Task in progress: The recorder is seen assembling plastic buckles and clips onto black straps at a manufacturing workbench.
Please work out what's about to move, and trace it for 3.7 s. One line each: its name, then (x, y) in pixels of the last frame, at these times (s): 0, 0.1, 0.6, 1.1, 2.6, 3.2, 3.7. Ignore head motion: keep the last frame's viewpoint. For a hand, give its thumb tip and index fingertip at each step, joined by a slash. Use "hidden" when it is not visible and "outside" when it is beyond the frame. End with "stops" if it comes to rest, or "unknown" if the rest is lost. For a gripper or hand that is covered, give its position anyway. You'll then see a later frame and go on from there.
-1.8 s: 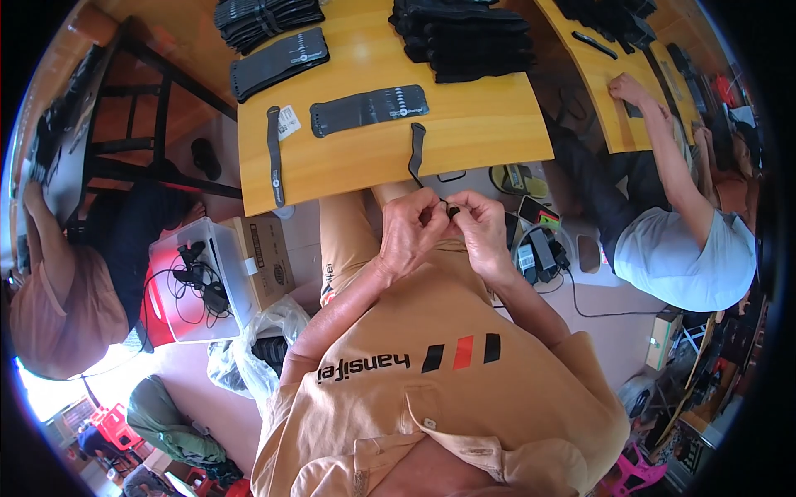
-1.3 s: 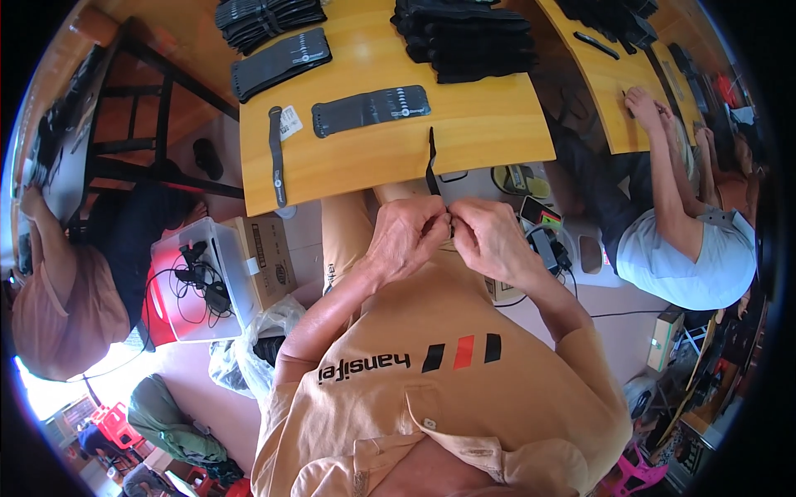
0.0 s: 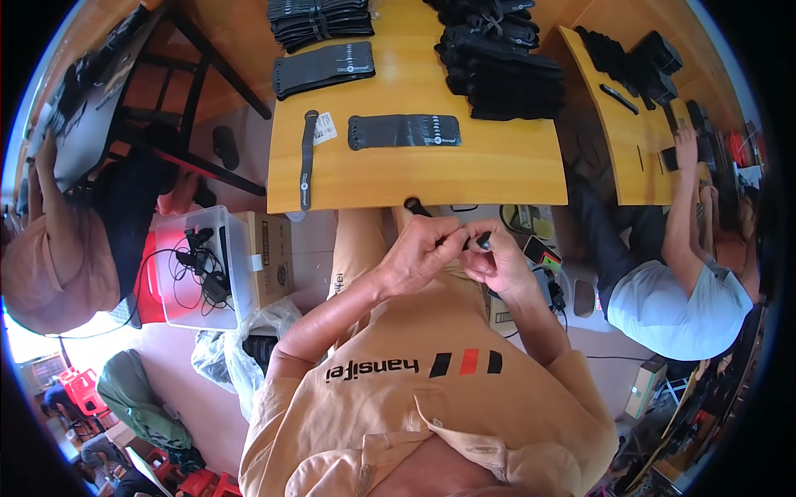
black strap with white logo: (420, 210) (458, 235) (457, 218) (455, 202) (524, 235) (497, 234) (491, 235)
black strap with white logo: (420, 210) (458, 235) (455, 218) (452, 203) (202, 238) (252, 151) (231, 153)
left hand: (464, 233)/(445, 251) (458, 221)/(443, 248) (464, 212)/(459, 231) (437, 187)/(437, 223) (182, 234)/(195, 249) (247, 183)/(254, 178) (228, 172)/(235, 165)
right hand: (480, 240)/(473, 253) (486, 241)/(483, 254) (473, 209)/(462, 228) (471, 188)/(468, 215) (542, 207)/(536, 222) (521, 210)/(522, 229) (514, 210)/(517, 230)

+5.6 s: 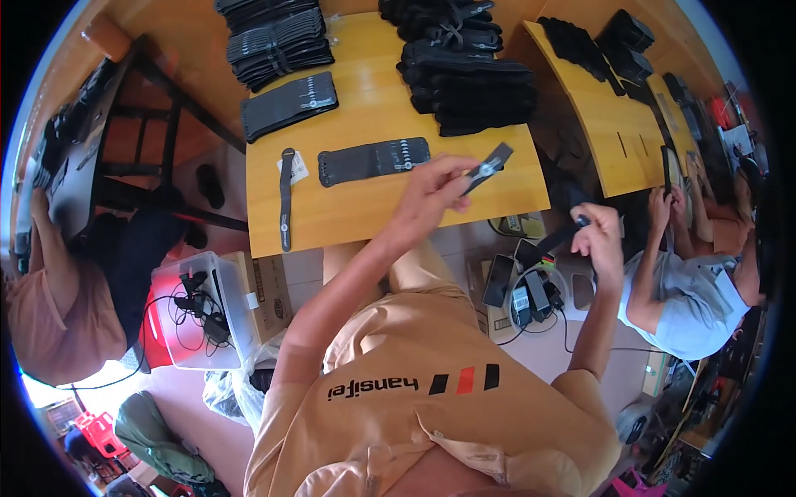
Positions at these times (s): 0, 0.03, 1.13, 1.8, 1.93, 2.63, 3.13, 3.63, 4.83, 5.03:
black strap with white logo: (551, 241) (559, 242) (439, 258) (382, 233) (381, 227) (376, 178) stops
left hand: (460, 183)/(468, 167) (480, 177)/(489, 163) (430, 238)/(473, 266) (339, 239)/(340, 232) (333, 234)/(331, 229) (329, 183)/(324, 184) stops
right hand: (571, 213)/(573, 236) (586, 210)/(586, 234) (471, 286)/(465, 277) (447, 219)/(440, 211) (439, 213)/(435, 209) (438, 174)/(434, 169) stops

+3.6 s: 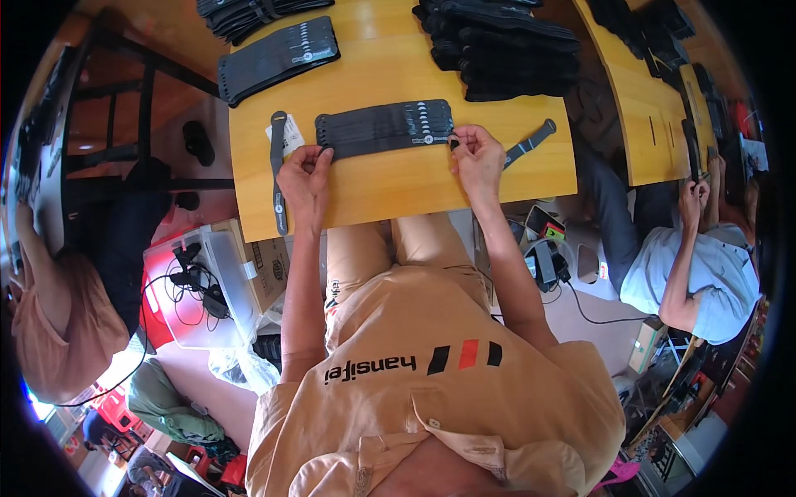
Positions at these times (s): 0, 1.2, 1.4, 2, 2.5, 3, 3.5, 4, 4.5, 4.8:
black strap with white logo: (522, 147) (522, 147) (522, 147) (522, 147) (531, 132) (401, 252) (399, 205) (390, 155) stops
left hand: (329, 151)/(322, 152) (328, 148)/(320, 150) (328, 148)/(318, 150) (310, 178)/(304, 177) (379, 229)/(371, 216) (386, 253)/(385, 245) (347, 216)/(351, 207) (329, 161)/(328, 163) (330, 154)/(326, 158) (331, 153)/(326, 157)
right hand: (456, 140)/(453, 133) (454, 137)/(453, 134) (455, 135)/(454, 131) (539, 138)/(542, 152) (518, 148)/(512, 146) (434, 247)/(432, 248) (469, 185)/(460, 187) (456, 144)/(456, 144) stops

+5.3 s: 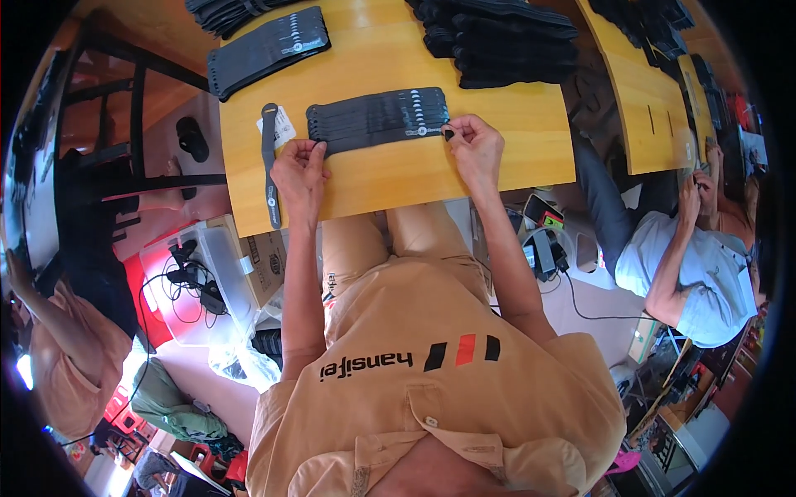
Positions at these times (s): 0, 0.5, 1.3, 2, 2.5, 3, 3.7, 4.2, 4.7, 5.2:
black strap with white logo: (267, 162) (267, 162) (267, 162) (267, 162) (271, 151) (289, 192) (373, 211) (388, 169) (386, 141) (386, 142)
right hand: (448, 128)/(450, 129) (451, 128)/(451, 128) (453, 123)/(455, 122) (402, 143)/(421, 102) (461, 133)/(464, 113) (387, 194)/(376, 181) (438, 219)/(424, 226) (455, 157)/(451, 153) (451, 136)/(454, 133) (450, 132)/(452, 132)

